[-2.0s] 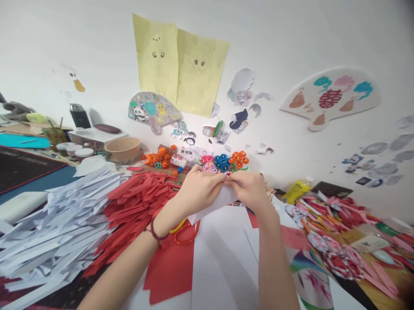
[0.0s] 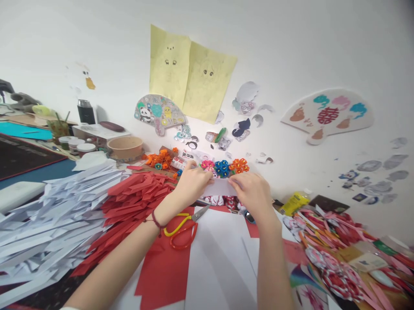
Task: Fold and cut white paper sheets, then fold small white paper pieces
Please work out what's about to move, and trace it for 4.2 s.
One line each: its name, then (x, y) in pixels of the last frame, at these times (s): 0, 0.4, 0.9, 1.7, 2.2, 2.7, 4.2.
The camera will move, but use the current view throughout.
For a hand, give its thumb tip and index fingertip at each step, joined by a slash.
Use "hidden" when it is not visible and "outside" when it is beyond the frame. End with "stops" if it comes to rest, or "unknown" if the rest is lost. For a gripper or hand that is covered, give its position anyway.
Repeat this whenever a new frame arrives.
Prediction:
folded white paper sheet: (219, 188) (212, 191) (212, 193) (212, 194) (210, 193) (205, 181) (223, 171)
left hand: (213, 179)/(207, 181) (207, 179)/(209, 183) (206, 179)/(207, 185) (204, 176)/(206, 182) (199, 171)/(201, 179) (187, 162)/(190, 168) (211, 166)/(212, 176)
right hand: (230, 181)/(229, 183) (218, 183)/(216, 186) (220, 185)/(219, 193) (221, 187)/(221, 193) (221, 186)/(221, 192) (223, 186)/(222, 191) (235, 174)/(220, 164)

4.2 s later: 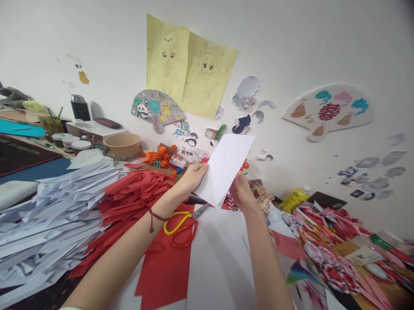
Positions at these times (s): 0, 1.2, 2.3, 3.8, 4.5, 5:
left hand: (212, 164)/(213, 173) (218, 179)/(220, 182) (191, 149)/(190, 153) (220, 172)/(220, 149) (221, 172)/(219, 146) (222, 171)/(217, 150)
right hand: (238, 172)/(221, 162) (230, 171)/(221, 163) (235, 177)/(234, 167) (232, 173)/(229, 163) stops

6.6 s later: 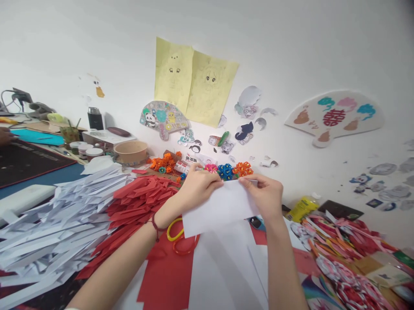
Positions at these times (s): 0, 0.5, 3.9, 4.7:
folded white paper sheet: (220, 207) (225, 193) (206, 188) (215, 194)
left hand: (222, 182)/(219, 187) (210, 172)/(206, 178) (210, 173)/(208, 179) (215, 176)/(216, 178)
right hand: (241, 179)/(242, 179) (250, 180)/(249, 181) (225, 180)/(213, 168) (225, 176)/(219, 177)

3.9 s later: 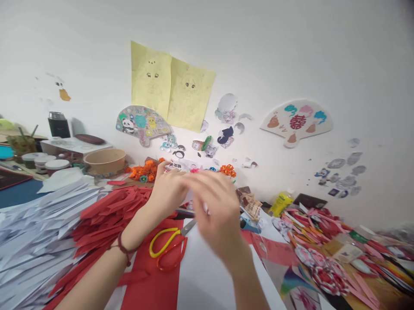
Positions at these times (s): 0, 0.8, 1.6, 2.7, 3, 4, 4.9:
folded white paper sheet: (190, 195) (199, 201) (208, 190) (204, 197) (203, 202) (198, 207) (182, 183)
left hand: (192, 180)/(191, 186) (198, 183)/(199, 184) (194, 184)/(193, 189) (200, 183)/(199, 187) (198, 186)/(200, 190) (196, 184)/(195, 193) (167, 164)/(173, 172)
right hand: (205, 187)/(193, 176) (207, 182)/(201, 183) (230, 181)/(223, 185) (216, 183)/(213, 186) (206, 187)/(201, 187) (207, 194)/(207, 200) (225, 189)/(226, 193)

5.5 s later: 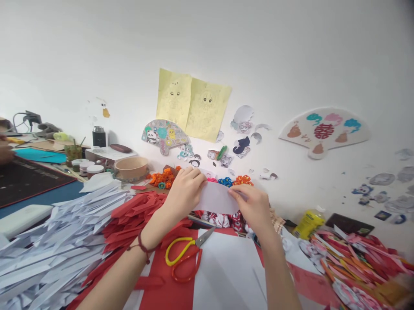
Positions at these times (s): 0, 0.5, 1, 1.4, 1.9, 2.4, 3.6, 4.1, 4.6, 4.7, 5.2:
folded white paper sheet: (215, 198) (217, 215) (218, 214) (230, 197) (230, 192) (219, 199) (211, 213) (211, 213) (202, 200) (200, 197) (202, 186)
left hand: (205, 181)/(205, 187) (220, 196)/(217, 200) (215, 193)/(213, 199) (202, 182)/(198, 189) (192, 172)/(190, 177) (210, 186)/(205, 190) (205, 193)/(208, 200) (203, 194)/(206, 200) (190, 181)/(193, 187) (187, 178)/(191, 184) (187, 171)/(189, 175)
right hand: (231, 191)/(228, 193) (231, 195)/(220, 199) (243, 194)/(231, 198) (266, 190)/(253, 192) (263, 185)/(255, 186) (237, 188)/(234, 189) (217, 198)/(215, 203) (223, 205)/(223, 210) (229, 201)/(228, 208) (232, 201)/(231, 208) (238, 188)/(231, 186)

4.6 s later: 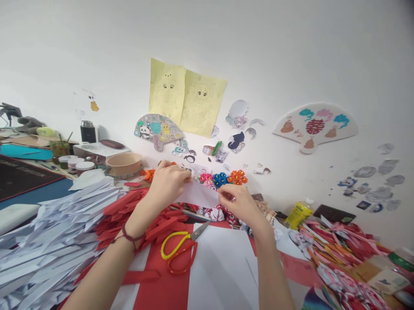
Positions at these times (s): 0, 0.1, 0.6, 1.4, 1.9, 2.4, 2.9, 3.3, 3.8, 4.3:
folded white paper sheet: (197, 195) (195, 192) (197, 181) (211, 190) (209, 193) (210, 195) (211, 198) (213, 193) (212, 187) (211, 186)
left hand: (184, 177)/(188, 182) (181, 174)/(185, 180) (181, 167)/(183, 170) (208, 185)/(204, 191) (208, 187)/(205, 191) (208, 189)/(207, 192) (211, 190)/(208, 194) (209, 189)/(207, 192) (206, 185)/(204, 188) (203, 182)/(203, 186)
right hand: (224, 196)/(222, 202) (226, 195)/(226, 202) (232, 182)/(226, 181) (231, 180)/(225, 191) (227, 183)/(221, 182) (231, 179)/(224, 182) (230, 181)/(224, 176) (237, 177)/(226, 176) (231, 176)/(218, 177) (225, 178)/(218, 174)

